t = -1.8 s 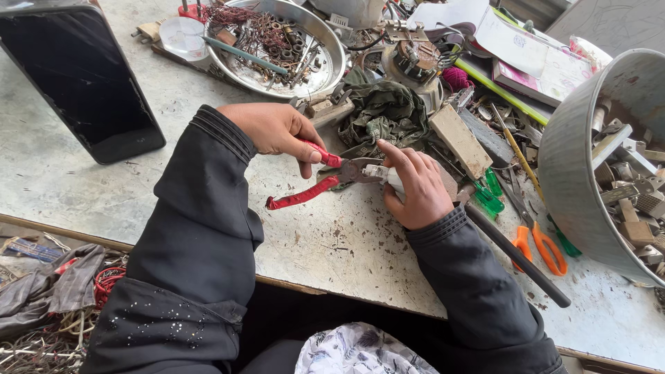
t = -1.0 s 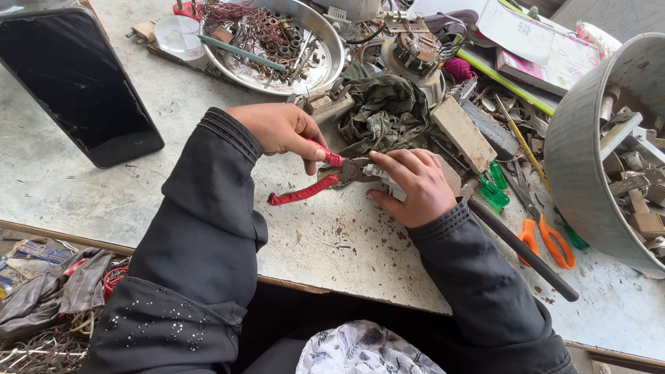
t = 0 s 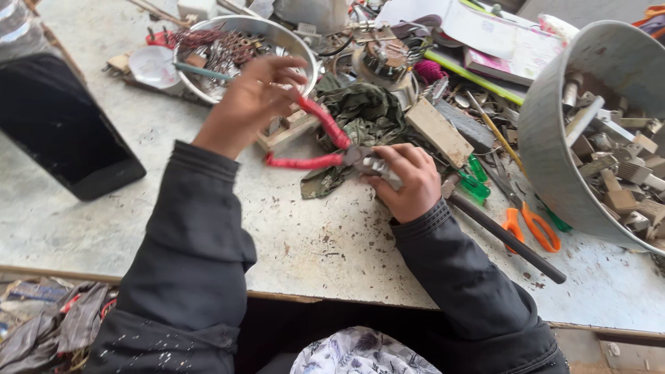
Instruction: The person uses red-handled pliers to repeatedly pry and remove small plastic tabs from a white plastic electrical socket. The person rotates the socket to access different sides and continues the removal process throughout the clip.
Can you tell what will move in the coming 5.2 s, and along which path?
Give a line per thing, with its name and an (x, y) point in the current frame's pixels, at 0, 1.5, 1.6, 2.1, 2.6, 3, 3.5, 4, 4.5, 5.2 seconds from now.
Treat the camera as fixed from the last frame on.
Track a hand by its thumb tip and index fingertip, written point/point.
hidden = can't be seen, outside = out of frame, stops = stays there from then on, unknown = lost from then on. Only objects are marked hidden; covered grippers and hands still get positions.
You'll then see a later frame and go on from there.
red-handled pliers: (341, 152) (335, 159) (336, 161) (331, 164) (328, 165) (330, 165) (330, 164) (332, 168) (333, 165) (329, 162)
white plastic socket: (384, 170) (379, 170) (378, 171) (374, 174) (370, 172) (379, 174) (374, 174) (371, 173) (394, 169) (386, 168)
dark-handled hammer: (499, 232) (499, 232) (499, 232) (499, 232) (499, 232) (499, 232) (499, 232) (499, 232) (499, 232) (514, 188)
left hand: (298, 96)/(303, 66) (309, 177)/(320, 116) (314, 163)/(330, 121) (313, 174)/(330, 146) (287, 170)/(330, 142) (287, 163)/(310, 149) (298, 162)/(308, 157) (312, 182)/(328, 131) (312, 175)/(329, 146) (303, 167)/(330, 144)
right hand: (368, 179)/(377, 150) (367, 183)/(375, 152) (366, 184)/(374, 153) (369, 192)/(367, 141) (367, 190)/(363, 144) (368, 185)/(374, 158) (370, 189)/(367, 153) (363, 196)/(358, 147) (470, 203)/(486, 173) (506, 231)/(515, 197)

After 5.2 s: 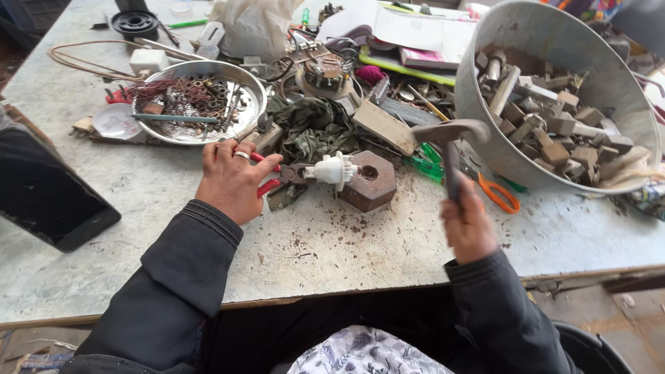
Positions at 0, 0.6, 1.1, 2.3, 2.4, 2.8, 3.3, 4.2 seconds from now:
white plastic socket: (335, 170) (337, 165) (325, 163) (329, 155) (332, 154) (337, 154) (347, 151) (364, 144)
dark-handled hammer: (452, 166) (400, 180) (410, 185) hidden hidden (431, 188) stops
left hand: (257, 184)/(278, 158) (261, 180)/(281, 153) (249, 194)/(266, 160) (258, 193)/(268, 156) (256, 192)/(270, 157) (274, 194)/(276, 151) (270, 177)/(296, 150) (269, 183)/(304, 158)
right hand: (453, 207)/(455, 174) (409, 216)/(399, 179) (418, 215)/(418, 180) (344, 178)/(349, 126) (334, 178)/(344, 119) (342, 176)/(346, 129) (353, 169)/(357, 127) (371, 155)/(374, 118)

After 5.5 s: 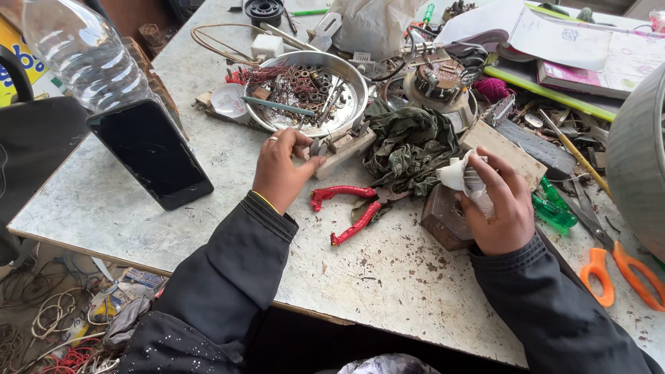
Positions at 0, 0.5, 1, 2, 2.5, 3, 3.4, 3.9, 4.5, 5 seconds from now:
beige ceramic fuse holder with metal contacts: (341, 150) (340, 155) (338, 151) (351, 161) (330, 129) (321, 126) (316, 122) (328, 129) (313, 128) (340, 140)
left hand: (322, 161)/(307, 142) (329, 169)/(325, 149) (333, 176)/(326, 150) (315, 144)/(320, 138) (281, 133)/(303, 134) (269, 128)/(305, 130) (263, 127)/(298, 125) (283, 133)/(306, 125) (285, 136)/(301, 130) (333, 158)/(323, 125)
right hand: (461, 197)/(473, 156) (458, 196)/(465, 154) (457, 196)/(466, 155) (453, 200)/(465, 154) (453, 200)/(468, 156) (455, 200)/(467, 157) (456, 201)/(468, 159) (464, 201)/(478, 155) (481, 189)/(464, 152) (463, 197)/(468, 154)

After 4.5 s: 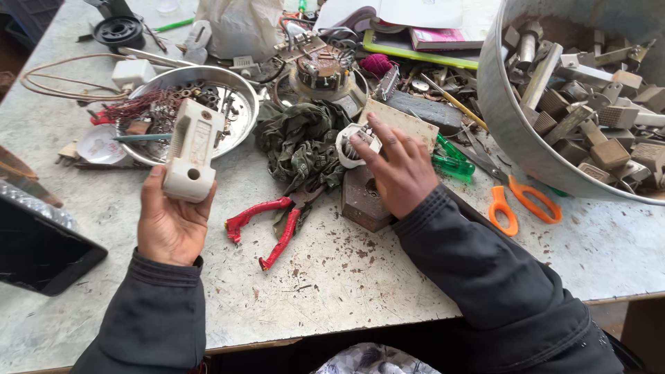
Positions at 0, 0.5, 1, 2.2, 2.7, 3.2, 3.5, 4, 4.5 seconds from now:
red-handled pliers: (292, 206) (292, 206) (292, 206) (292, 206) (292, 206) (292, 206) (292, 206) (292, 206) (305, 214)
white plastic socket: (355, 145) (354, 147) (348, 151) (320, 196) (315, 193) (306, 193) (305, 195) (274, 191) (270, 211)
beige ceramic fuse holder with metal contacts: (193, 150) (231, 154) (247, 157) (236, 148) stops
left hand: (157, 168)/(181, 155) (225, 177)/(205, 144) (244, 185)/(233, 146) (337, 234)/(326, 165) (326, 224)/(318, 162) (318, 224)/(311, 166) (323, 226)/(308, 165) (282, 179)/(281, 173) (278, 186)/(290, 194)
right hand: (380, 166)/(351, 137) (364, 178)/(354, 138) (360, 181)/(349, 141) (357, 203)/(358, 178) (358, 199)/(354, 182) (350, 203)/(351, 176) (345, 197)/(345, 180) (327, 224)/(319, 210) (301, 246)/(302, 226)

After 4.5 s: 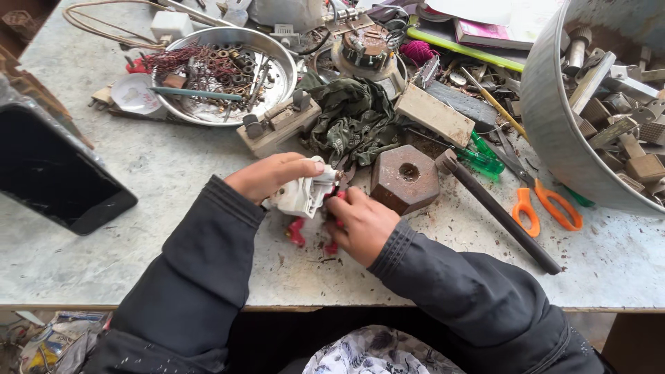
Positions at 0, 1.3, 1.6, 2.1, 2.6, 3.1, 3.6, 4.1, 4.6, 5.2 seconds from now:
red-handled pliers: (336, 197) (341, 156) (361, 153) (377, 170) (362, 180) (363, 171) (371, 186) (366, 203) (367, 204) (367, 184)
white plastic socket: (304, 190) (325, 199) (335, 214) (308, 155) (318, 163) (313, 148) (325, 161) (319, 181) (315, 202) (327, 190)
left hand: (317, 166)/(325, 176) (303, 185)/(345, 164) (322, 195)/(366, 188) (297, 145)/(305, 121) (321, 166)/(320, 135) (339, 171)/(310, 125) (356, 190)/(319, 135) (332, 188)/(324, 159) (321, 169)/(336, 189) (309, 155)/(339, 172)
right hand: (331, 228)/(334, 209) (386, 169)/(368, 136) (396, 167)/(383, 137) (370, 218)/(378, 173) (359, 228)/(363, 179) (382, 216)/(356, 187) (372, 223)/(351, 185) (374, 234)/(365, 200) (373, 215)/(379, 182) (377, 184)/(385, 160)

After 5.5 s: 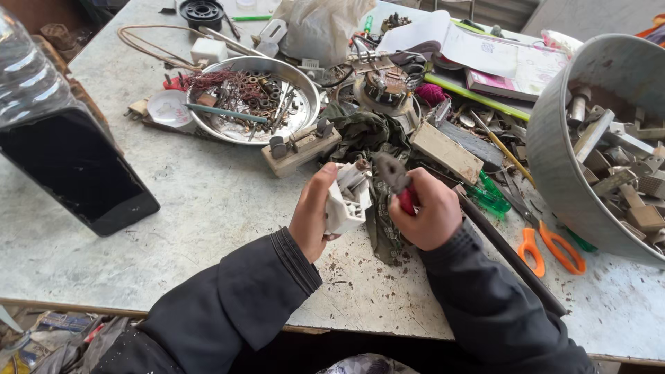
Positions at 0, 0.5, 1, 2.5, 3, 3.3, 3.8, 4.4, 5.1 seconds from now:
red-handled pliers: (402, 189) (407, 189) (389, 209) (393, 234) (392, 237) (399, 244) (472, 206) (410, 204) (389, 222)
white plastic socket: (347, 196) (340, 183) (349, 182) (355, 208) (346, 212) (356, 229) (342, 201) (350, 185) (357, 194)
left hand: (328, 168)/(352, 179) (334, 167)/(336, 160) (374, 209)/(344, 159) (372, 226)/(367, 180) (360, 229)/(371, 171) (363, 225)/(380, 172) (333, 181)/(355, 170) (362, 200)/(346, 161) (373, 227)/(372, 165)
right hand: (396, 198)/(408, 189) (406, 223)/(397, 195) (381, 260)/(379, 210) (389, 254)/(372, 227) (388, 264)/(378, 241) (400, 258)/(399, 237) (453, 206)/(466, 193) (401, 240)/(395, 202) (395, 241)/(387, 191)

